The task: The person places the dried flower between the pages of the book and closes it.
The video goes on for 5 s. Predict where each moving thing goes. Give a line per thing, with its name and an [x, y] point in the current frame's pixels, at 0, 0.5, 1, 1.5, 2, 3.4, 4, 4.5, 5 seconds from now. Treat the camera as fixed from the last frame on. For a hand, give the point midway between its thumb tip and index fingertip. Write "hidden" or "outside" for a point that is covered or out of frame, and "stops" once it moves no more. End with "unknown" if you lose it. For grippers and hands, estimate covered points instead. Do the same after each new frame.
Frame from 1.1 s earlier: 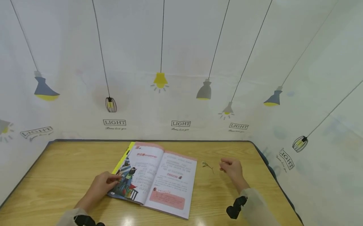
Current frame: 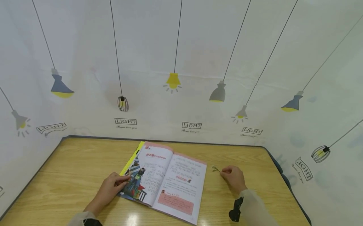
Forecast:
green dried flower sprig: [216, 169] [217, 170] [217, 170] [217, 169] [216, 167] [197, 167] [190, 168] stops
right hand: [220, 169] [220, 170] [220, 171] [220, 170] [219, 170] [200, 170] [192, 171] [191, 171] [199, 173]

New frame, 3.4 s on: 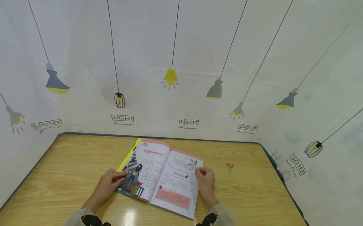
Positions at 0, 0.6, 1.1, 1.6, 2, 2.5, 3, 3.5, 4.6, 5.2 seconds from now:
green dried flower sprig: [194, 163] [187, 164] [184, 166] stops
right hand: [197, 166] [190, 167] [188, 168] [196, 169] [198, 170] [199, 170] [198, 170] [199, 167] [200, 167] [199, 164]

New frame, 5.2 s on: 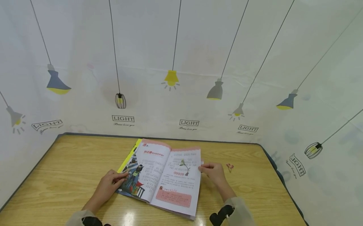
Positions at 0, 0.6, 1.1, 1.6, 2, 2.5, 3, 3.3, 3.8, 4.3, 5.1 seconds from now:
right hand: [199, 165] [197, 158] [193, 154] [188, 149] [182, 146] [175, 144] [169, 142] [165, 141] [163, 141] [160, 142] [176, 144]

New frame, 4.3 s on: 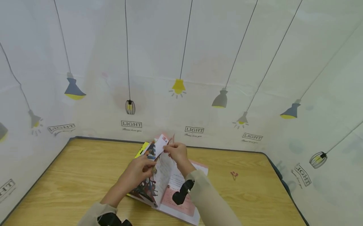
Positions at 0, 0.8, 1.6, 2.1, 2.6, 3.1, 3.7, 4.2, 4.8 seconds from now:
left hand: [156, 164] [143, 168] [139, 175] stops
right hand: [166, 146] [182, 149] [215, 158] [234, 165] [236, 173] [234, 172] stops

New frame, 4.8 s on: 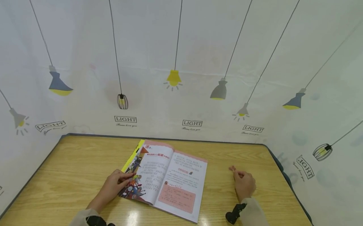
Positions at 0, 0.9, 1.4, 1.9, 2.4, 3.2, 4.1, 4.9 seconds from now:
red dried flower sprig: [233, 169] [229, 167] [218, 166] [207, 164] [201, 167] [193, 170] stops
right hand: [233, 169] [230, 167] [219, 167] [209, 166] [203, 168] [195, 171] [202, 169] [203, 168]

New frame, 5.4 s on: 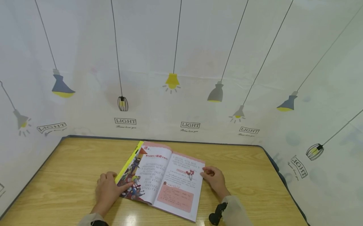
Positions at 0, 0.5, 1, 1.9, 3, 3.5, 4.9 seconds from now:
yellow-covered illustrated book: [162, 179] [162, 179] [162, 178] [162, 176] [167, 175] [173, 177] [181, 179]
left hand: [128, 176] [127, 180] [126, 177] [123, 169] [148, 167] [159, 171] [181, 182]
right hand: [202, 168] [201, 168] [202, 168] [202, 168] [201, 168] [201, 168] [194, 148]

